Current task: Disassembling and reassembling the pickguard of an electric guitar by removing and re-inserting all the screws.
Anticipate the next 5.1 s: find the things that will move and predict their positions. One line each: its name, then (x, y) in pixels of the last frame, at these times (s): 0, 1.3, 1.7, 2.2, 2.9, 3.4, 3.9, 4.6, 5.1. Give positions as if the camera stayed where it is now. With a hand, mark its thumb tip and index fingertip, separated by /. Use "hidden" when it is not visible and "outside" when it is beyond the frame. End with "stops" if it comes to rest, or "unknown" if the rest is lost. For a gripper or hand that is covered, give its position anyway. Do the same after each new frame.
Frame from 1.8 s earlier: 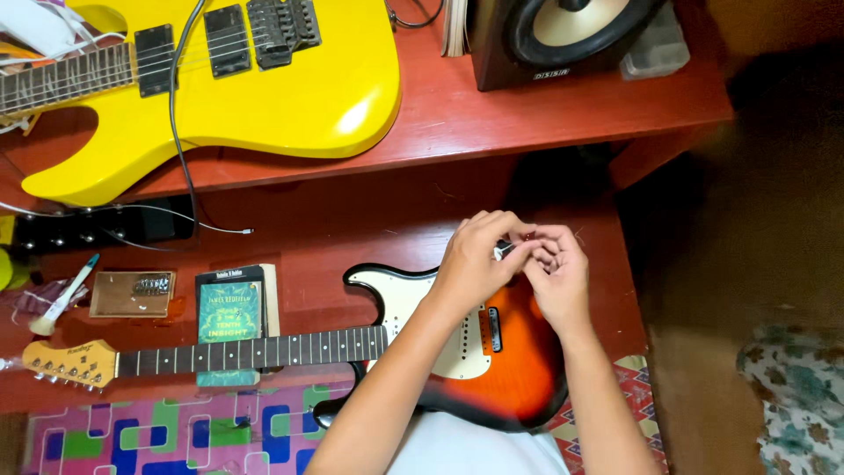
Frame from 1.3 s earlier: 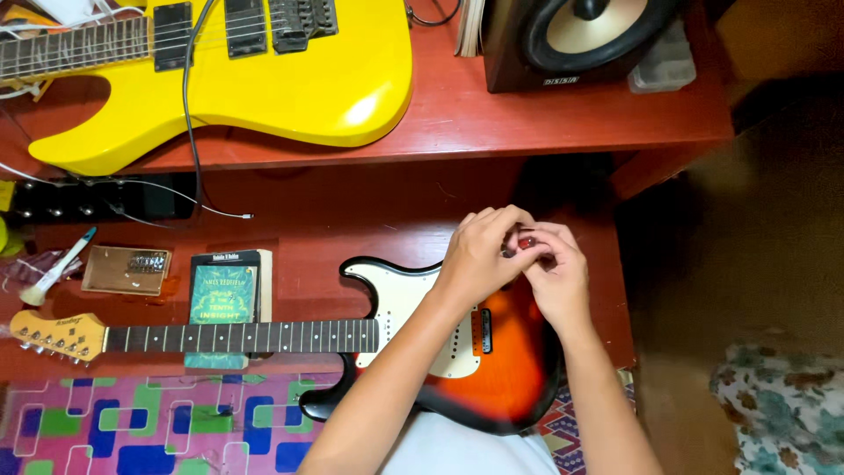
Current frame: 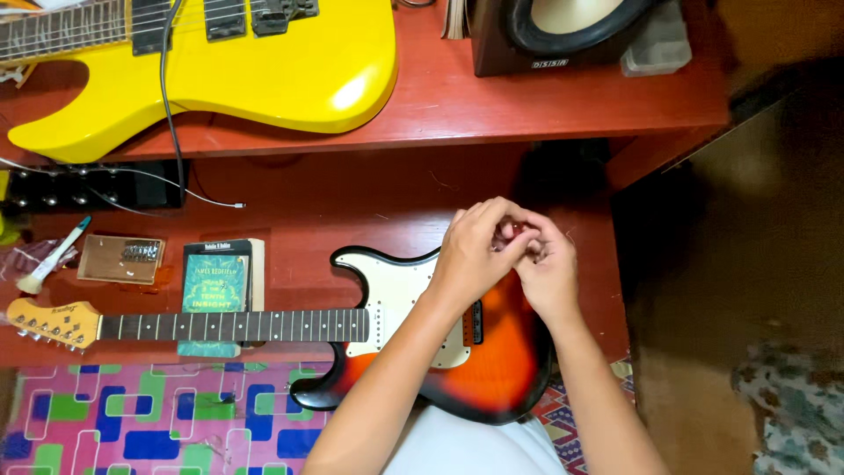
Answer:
red-handled screwdriver: (514, 231) (498, 282) (362, 327) (297, 360) (300, 365) (378, 350) (469, 371) (468, 377) (457, 374)
left hand: (529, 237)/(527, 218) (449, 272)/(443, 269) (188, 288)/(195, 288) (208, 294)/(215, 285) (215, 298)/(214, 277) (215, 295)/(208, 281) (363, 360)/(368, 353) (429, 368)/(431, 364) (419, 364)/(433, 350)
right hand: (507, 237)/(516, 212) (513, 260)/(505, 249) (369, 300)/(366, 295) (312, 334)/(313, 324) (314, 342)/(316, 332) (394, 344)/(403, 348) (477, 366)/(486, 364) (480, 386)/(488, 382) (458, 376)/(460, 364)

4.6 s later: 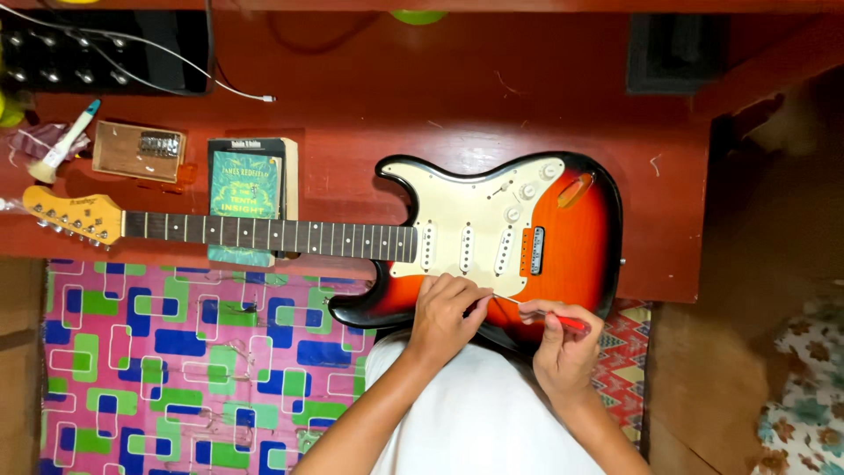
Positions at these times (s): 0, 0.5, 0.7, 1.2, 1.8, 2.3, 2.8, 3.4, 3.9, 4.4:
red-handled screwdriver: (541, 310) (530, 305) (535, 310) (522, 312) (538, 298) (542, 294) (534, 303) (533, 301) (539, 290) (544, 288)
left hand: (487, 297)/(491, 293) (488, 291)/(506, 278) (518, 307)/(544, 297) (543, 318)/(515, 315) (553, 313)/(562, 291) (543, 306)/(557, 293) (542, 317)/(544, 301) (554, 320)/(561, 297) (527, 293)/(519, 282) (493, 298)/(492, 294)
right hand: (555, 320)/(563, 317) (532, 308)/(534, 295) (525, 309)/(533, 297) (522, 316)/(516, 297) (528, 301)/(529, 284) (530, 296)/(519, 268) (521, 313)/(523, 279) (524, 301)/(520, 286) (528, 290)/(535, 265) (552, 289)/(557, 266)

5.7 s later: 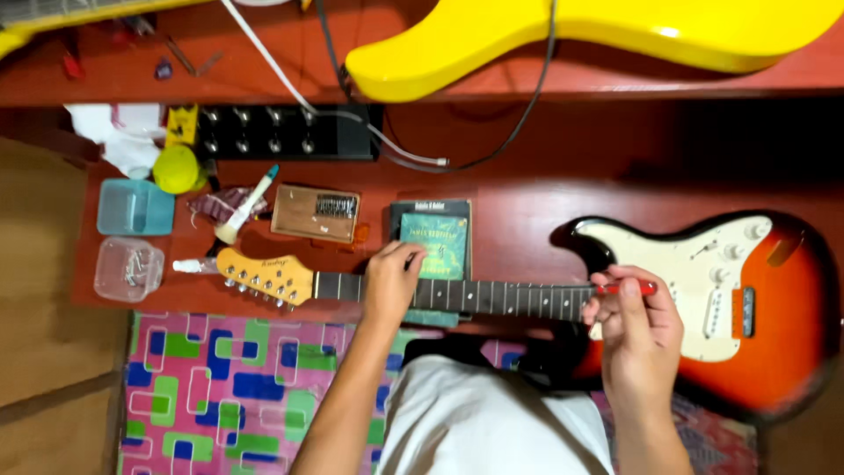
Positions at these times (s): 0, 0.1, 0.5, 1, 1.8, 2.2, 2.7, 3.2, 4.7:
red-handled screwdriver: (600, 288) (579, 286) (567, 293) (664, 314) (705, 240) (714, 239) (720, 241) (727, 232) (670, 236)
left hand: (424, 252)/(424, 245) (429, 255)/(428, 242) (424, 261)/(431, 236) (432, 257)/(433, 228) (626, 240)/(627, 233) (627, 240)/(634, 233) (629, 239)/(633, 235) (620, 244)/(636, 232) (730, 230)/(735, 223)
right hand: (627, 281)/(614, 271) (605, 285)/(594, 275) (595, 286)/(584, 277) (700, 314)/(684, 301) (709, 232)/(705, 239) (711, 233)/(711, 237) (724, 234)/(721, 238) (732, 223)/(728, 229) (665, 249)/(665, 201)

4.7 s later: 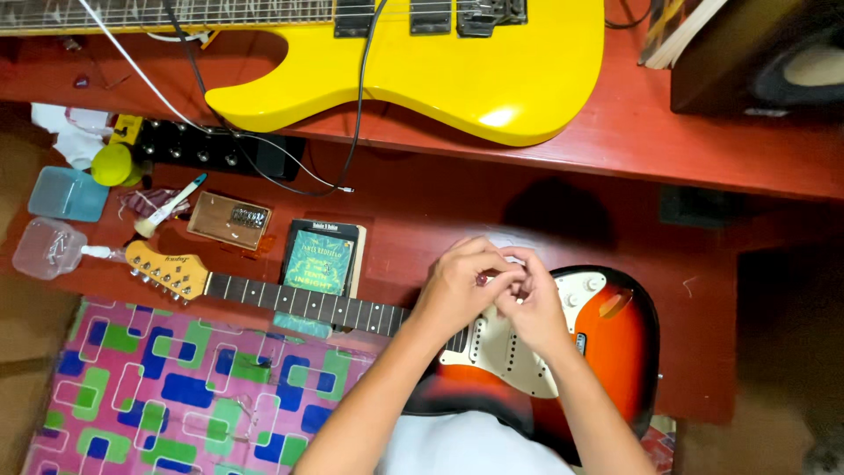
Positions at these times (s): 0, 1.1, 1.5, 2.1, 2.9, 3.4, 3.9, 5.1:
red-handled screwdriver: (488, 277) (515, 269) (512, 264) (508, 272) (503, 264) (508, 267) (518, 257) (523, 281)
left hand: (514, 275)/(516, 270) (512, 272)/(518, 257) (505, 267)/(511, 254) (505, 268)/(507, 258) (511, 273)/(509, 258) (517, 274)/(515, 257) (489, 274)/(496, 263) (392, 279)/(392, 276)
right hand: (500, 290)/(502, 248) (510, 276)/(512, 260) (504, 273)/(509, 251) (503, 275)/(508, 253) (498, 268)/(505, 253) (511, 277)/(518, 250) (523, 258)/(533, 232) (541, 275)/(534, 262)

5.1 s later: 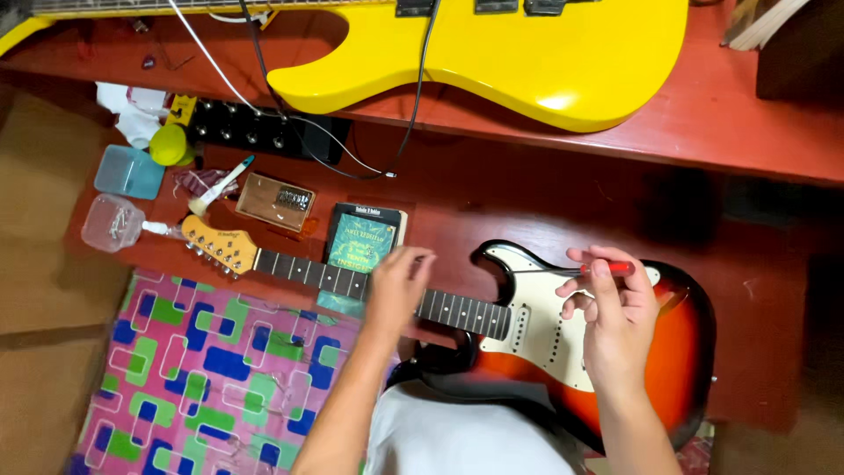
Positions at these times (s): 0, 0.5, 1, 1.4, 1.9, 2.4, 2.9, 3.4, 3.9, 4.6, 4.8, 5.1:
red-handled screwdriver: (578, 269) (503, 305) (508, 355) (543, 387) (582, 387) (602, 402) (598, 403) (603, 399) (606, 398) (598, 389) (590, 377) (596, 384)
left hand: (434, 263)/(435, 261) (358, 253)/(363, 246) (363, 254)/(367, 242) (362, 256)/(362, 240) (451, 313)/(455, 313) (543, 370)/(547, 366) (544, 373)/(547, 369) (536, 375)/(552, 369) (594, 399)/(618, 394) (547, 372)/(550, 367) (549, 371)/(555, 365) (602, 394)/(620, 389)
right hand: (599, 264)/(591, 250) (516, 302)/(517, 292) (525, 355)/(528, 345) (564, 396)/(563, 384) (584, 388)/(586, 383) (610, 405)/(610, 400) (599, 406)/(602, 403) (600, 400)/(607, 393) (582, 382)/(578, 376) (597, 391)/(595, 354) (585, 381)/(602, 347) (581, 382)/(590, 367)

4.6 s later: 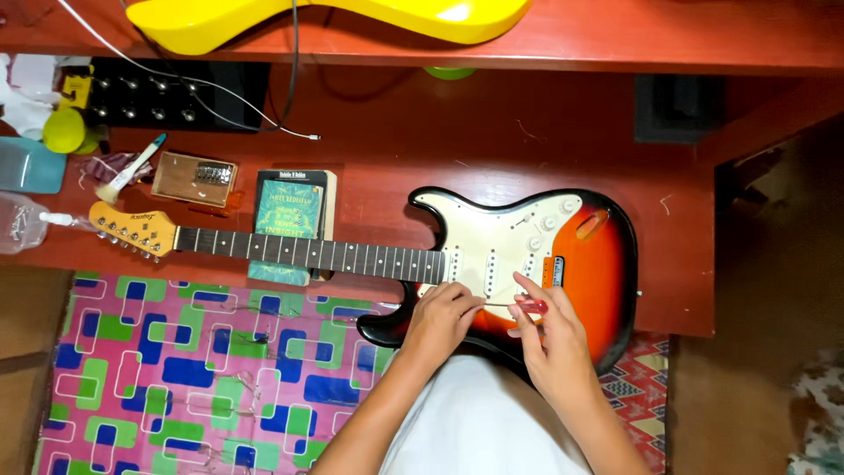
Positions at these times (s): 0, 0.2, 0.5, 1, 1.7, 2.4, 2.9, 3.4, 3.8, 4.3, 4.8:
red-handled screwdriver: (517, 306) (510, 297) (511, 299) (505, 292) (513, 292) (499, 283) (511, 293) (519, 301) (514, 299) (512, 294) (503, 300)
left hand: (478, 306)/(481, 300) (477, 302)/(482, 295) (509, 300)/(524, 291) (511, 303)/(515, 287) (523, 296)/(529, 272) (523, 290)/(512, 269) (498, 290)/(497, 272) (457, 289)/(460, 287) (460, 296)/(463, 293) (468, 300)/(470, 297) (472, 290)/(485, 278)
right hand: (515, 307)/(512, 274) (505, 301)/(519, 267) (504, 305)/(510, 288) (510, 305)/(507, 273) (510, 300)/(502, 281) (495, 295)/(489, 277) (508, 304)/(512, 283) (531, 303)/(562, 280) (534, 300)/(564, 277) (524, 298)/(532, 281) (509, 307)/(522, 276)

